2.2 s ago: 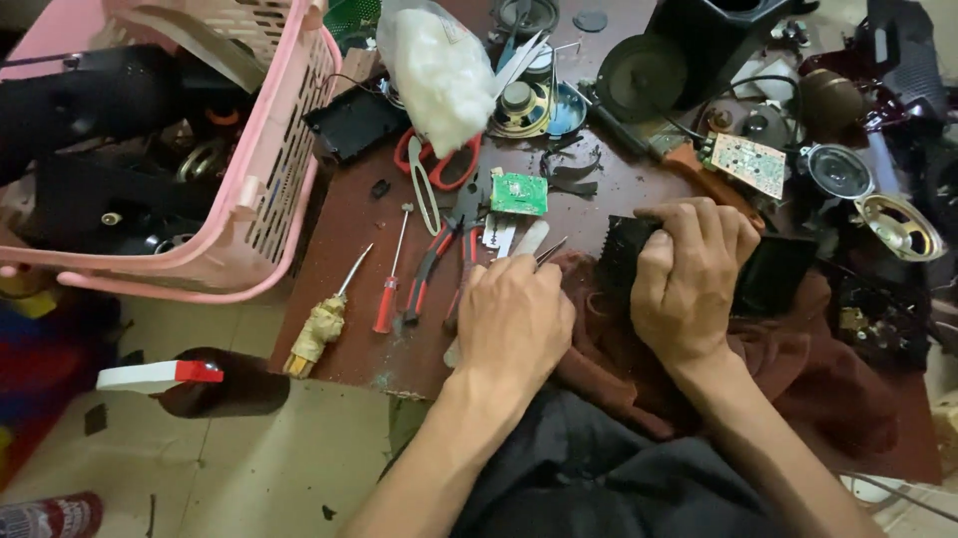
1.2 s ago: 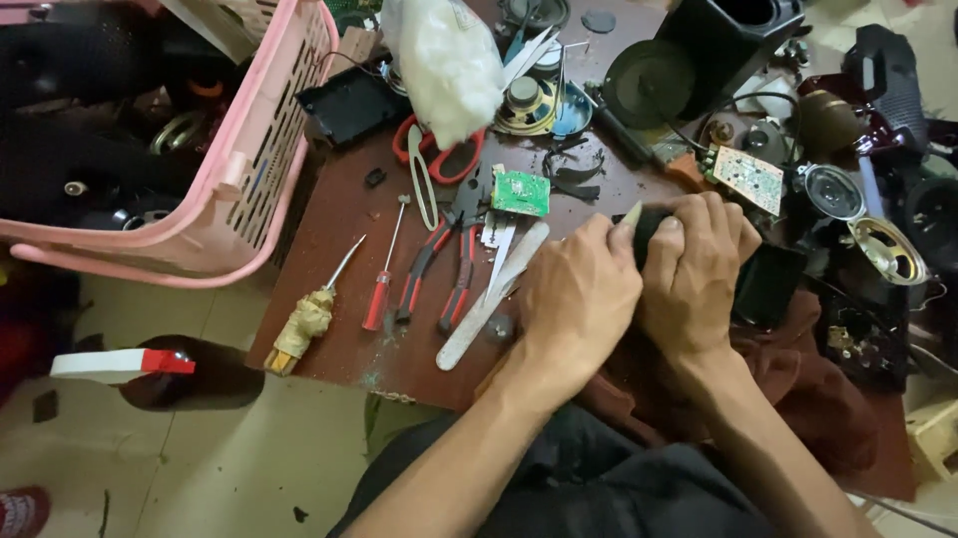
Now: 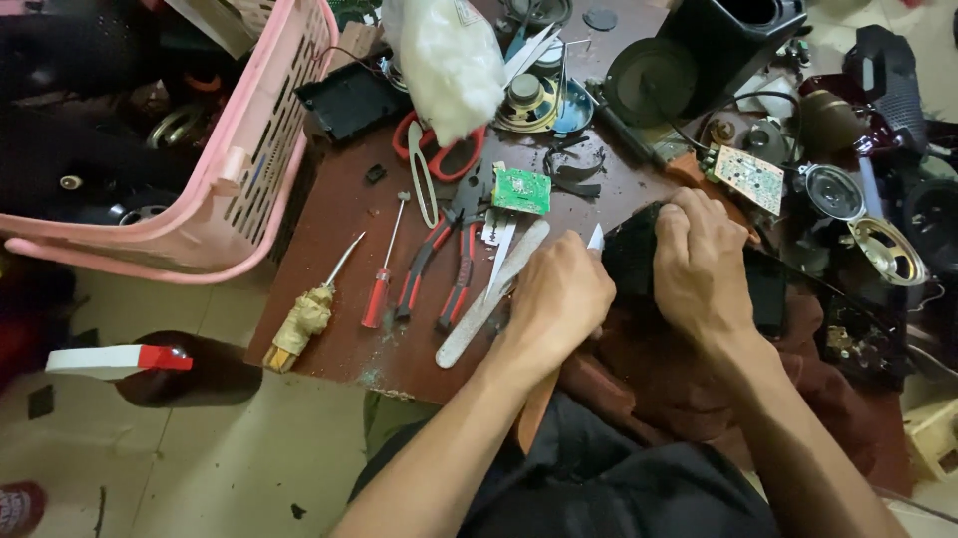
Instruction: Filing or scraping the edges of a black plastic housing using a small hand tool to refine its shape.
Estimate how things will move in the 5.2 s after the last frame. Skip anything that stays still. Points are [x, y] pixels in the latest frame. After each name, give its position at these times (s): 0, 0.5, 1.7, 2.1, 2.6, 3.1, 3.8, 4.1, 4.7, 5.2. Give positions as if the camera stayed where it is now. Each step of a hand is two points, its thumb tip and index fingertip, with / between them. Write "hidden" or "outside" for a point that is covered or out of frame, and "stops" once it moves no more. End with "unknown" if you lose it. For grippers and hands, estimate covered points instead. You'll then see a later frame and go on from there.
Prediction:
wooden-handled knife: [594, 244] [604, 234] [595, 232] [604, 229] [604, 231] [605, 227] [609, 226] [633, 211] [636, 210] [605, 217]
left hand: [591, 253]/[582, 272] [601, 247]/[593, 260] [592, 244]/[588, 256] [601, 242]/[596, 252] [597, 244]/[599, 256] [604, 240]/[600, 254] [607, 239]/[602, 251] [627, 232]/[624, 245] [632, 228]/[629, 243] [604, 230]/[601, 242]
right hand: [667, 206]/[661, 234] [662, 202]/[657, 232] [658, 209]/[653, 245] [655, 208]/[654, 240] [660, 209]/[653, 247] [663, 210]/[657, 246] [666, 211]/[664, 221] [665, 209]/[663, 210] [666, 204]/[664, 203] [663, 207]/[659, 209]

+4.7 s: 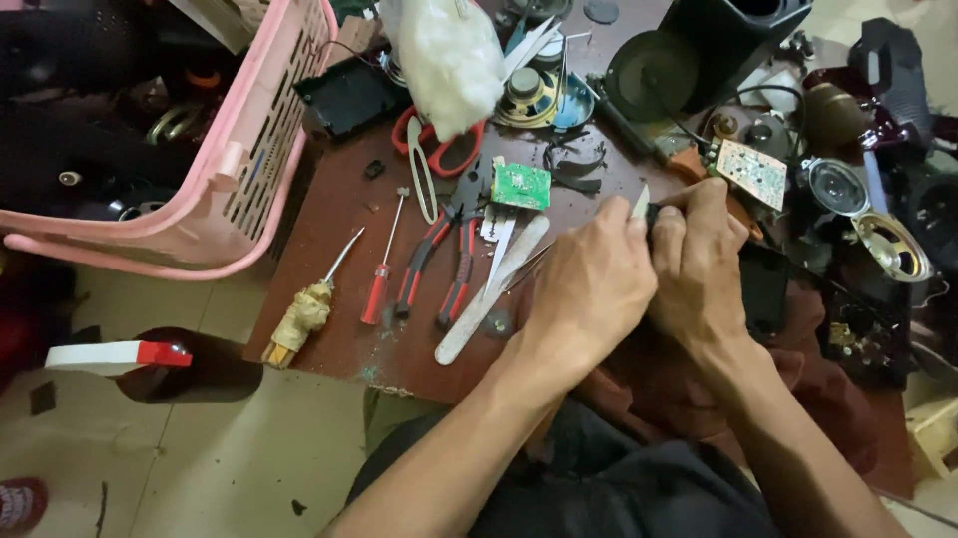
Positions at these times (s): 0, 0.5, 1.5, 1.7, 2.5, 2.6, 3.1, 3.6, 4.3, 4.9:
black plastic housing: [699, 269] [697, 269] [695, 275] [695, 268] [693, 268] [695, 271] [693, 266] [681, 263] [671, 252] [692, 262]
wooden-handled knife: [639, 208] [607, 215] [616, 217] [628, 209] [622, 213] [628, 211] [614, 200] [594, 198] [585, 216] [613, 204]
left hand: [635, 227]/[632, 242] [607, 228]/[603, 240] [613, 234]/[610, 244] [635, 228]/[628, 241] [623, 228]/[615, 236] [630, 230]/[622, 238] [612, 222]/[616, 232] [588, 215]/[598, 230] [572, 229]/[569, 237] [613, 226]/[606, 235]
right hand: [669, 202]/[667, 201] [666, 205]/[662, 207] [659, 211]/[655, 221] [651, 208]/[659, 213] [641, 213]/[643, 227] [645, 209]/[645, 225] [657, 203]/[651, 212] [621, 209]/[628, 186] [691, 139]/[699, 169] [657, 193]/[654, 224]

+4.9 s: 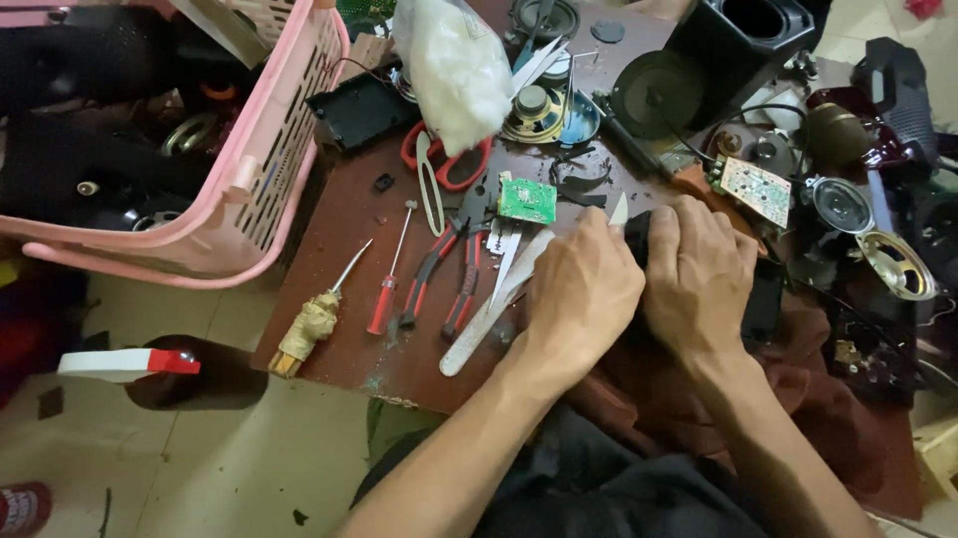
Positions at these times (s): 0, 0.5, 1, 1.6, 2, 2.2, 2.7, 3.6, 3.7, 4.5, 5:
wooden-handled knife: [618, 215] [634, 215] [626, 217] [638, 214] [641, 212] [625, 210] [642, 214] [624, 215] [630, 215] [603, 208] [597, 213]
left hand: [618, 237]/[611, 245] [631, 228]/[630, 245] [627, 234]/[625, 250] [660, 223]/[623, 234] [669, 218]/[631, 237] [670, 218]/[613, 232] [666, 219]/[630, 240] [663, 216]/[611, 245] [662, 210]/[614, 248] [645, 210]/[618, 227] [635, 204]/[623, 214]
right hand: [662, 205]/[659, 235] [664, 202]/[668, 235] [663, 201]/[666, 238] [668, 213]/[665, 212] [673, 211]/[666, 209] [676, 211]/[669, 211] [669, 211]/[663, 213] [659, 205]/[665, 216] [656, 202]/[660, 216] [676, 207]/[669, 208] [673, 216]/[659, 209]

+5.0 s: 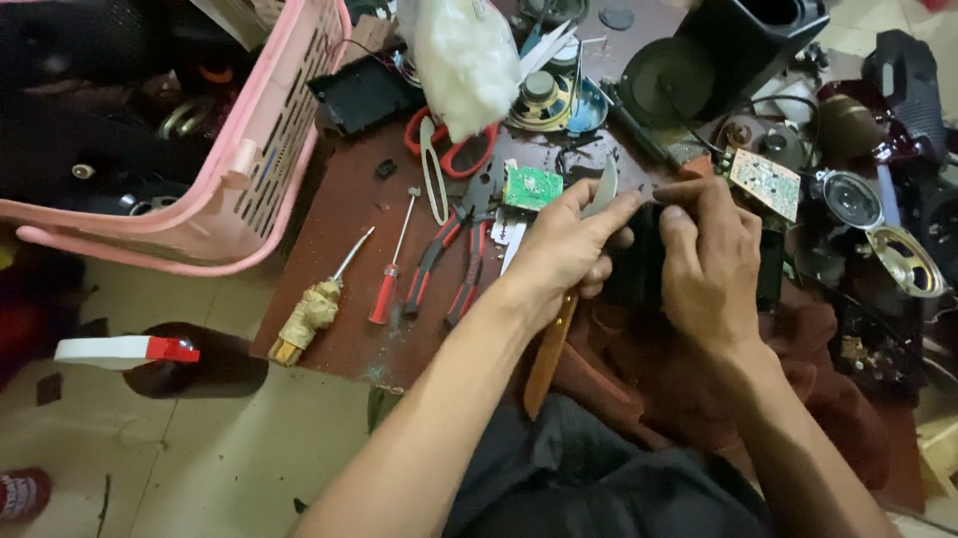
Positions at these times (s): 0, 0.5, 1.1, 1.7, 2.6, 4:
black plastic housing: [693, 257] [712, 242] [689, 240] [670, 241] [669, 235] [667, 229]
wooden-handled knife: [599, 202] [659, 217] [619, 216] [605, 262] [611, 258] [604, 243]
left hand: [637, 192]/[625, 203] [679, 260]/[683, 230] [612, 228]/[594, 261] [621, 271]/[590, 276] [636, 248]/[601, 274] [646, 248]/[588, 257]
right hand: [677, 205]/[662, 198] [748, 231]/[763, 215] [658, 248]/[722, 207] [665, 275]/[706, 234] [667, 255]/[706, 220] [668, 249]/[705, 215]

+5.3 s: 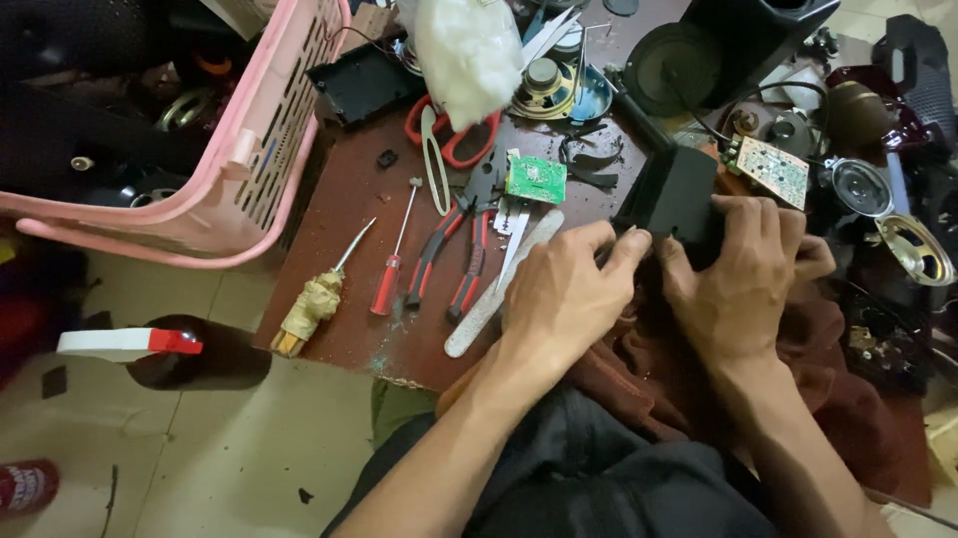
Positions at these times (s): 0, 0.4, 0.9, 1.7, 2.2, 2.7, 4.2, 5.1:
black plastic housing: [675, 218] [680, 214] [683, 214] [678, 217] [678, 221] [678, 222] [682, 263] [684, 266]
wooden-handled knife: [606, 256] [604, 231] [637, 225] [629, 231] [623, 238] [628, 235] [631, 214] [638, 226]
left hand: [636, 237]/[611, 269] [636, 231]/[616, 227] [645, 234]/[625, 238] [622, 241]/[619, 258] [618, 247]/[619, 254] [624, 243]/[623, 255] [624, 228]/[617, 238] [661, 222]/[620, 250]
right hand: [676, 237]/[717, 203] [669, 238]/[713, 205] [675, 242]/[716, 202] [670, 247]/[715, 206] [671, 250]/[714, 209] [673, 253]/[712, 212] [694, 210]/[688, 229] [688, 212]/[684, 237]

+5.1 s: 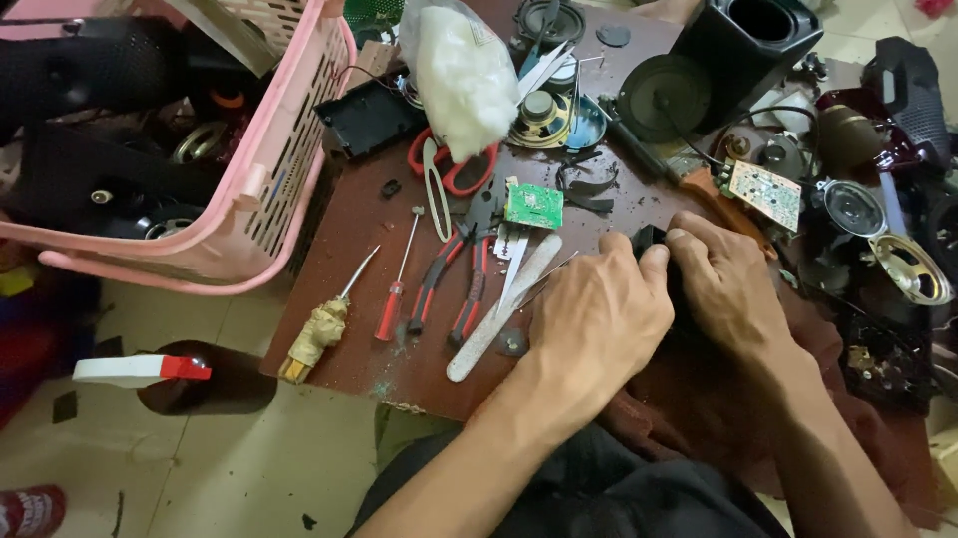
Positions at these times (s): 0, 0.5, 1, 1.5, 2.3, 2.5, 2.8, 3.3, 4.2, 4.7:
black plastic housing: [680, 288] [679, 288] [678, 287] [678, 288] [674, 287] [675, 288] [672, 287] [671, 288] [669, 276] [664, 274]
wooden-handled knife: [633, 251] [638, 247] [642, 248] [636, 255] [622, 263] [634, 250] [619, 259] [615, 235] [592, 239] [613, 231]
left hand: [655, 248]/[617, 273] [654, 251]/[620, 272] [652, 249]/[629, 285] [654, 249]/[623, 293] [655, 252]/[597, 275] [654, 251]/[622, 284] [654, 251]/[597, 273] [665, 260]/[592, 255] [601, 251]/[579, 258] [666, 269]/[596, 249]
right hand: [682, 236]/[678, 260] [681, 237]/[677, 258] [682, 237]/[676, 260] [683, 241]/[675, 255] [679, 239]/[672, 256] [681, 240]/[674, 252] [679, 243]/[668, 250] [679, 237]/[674, 258] [644, 285]/[675, 241] [658, 289]/[660, 240]

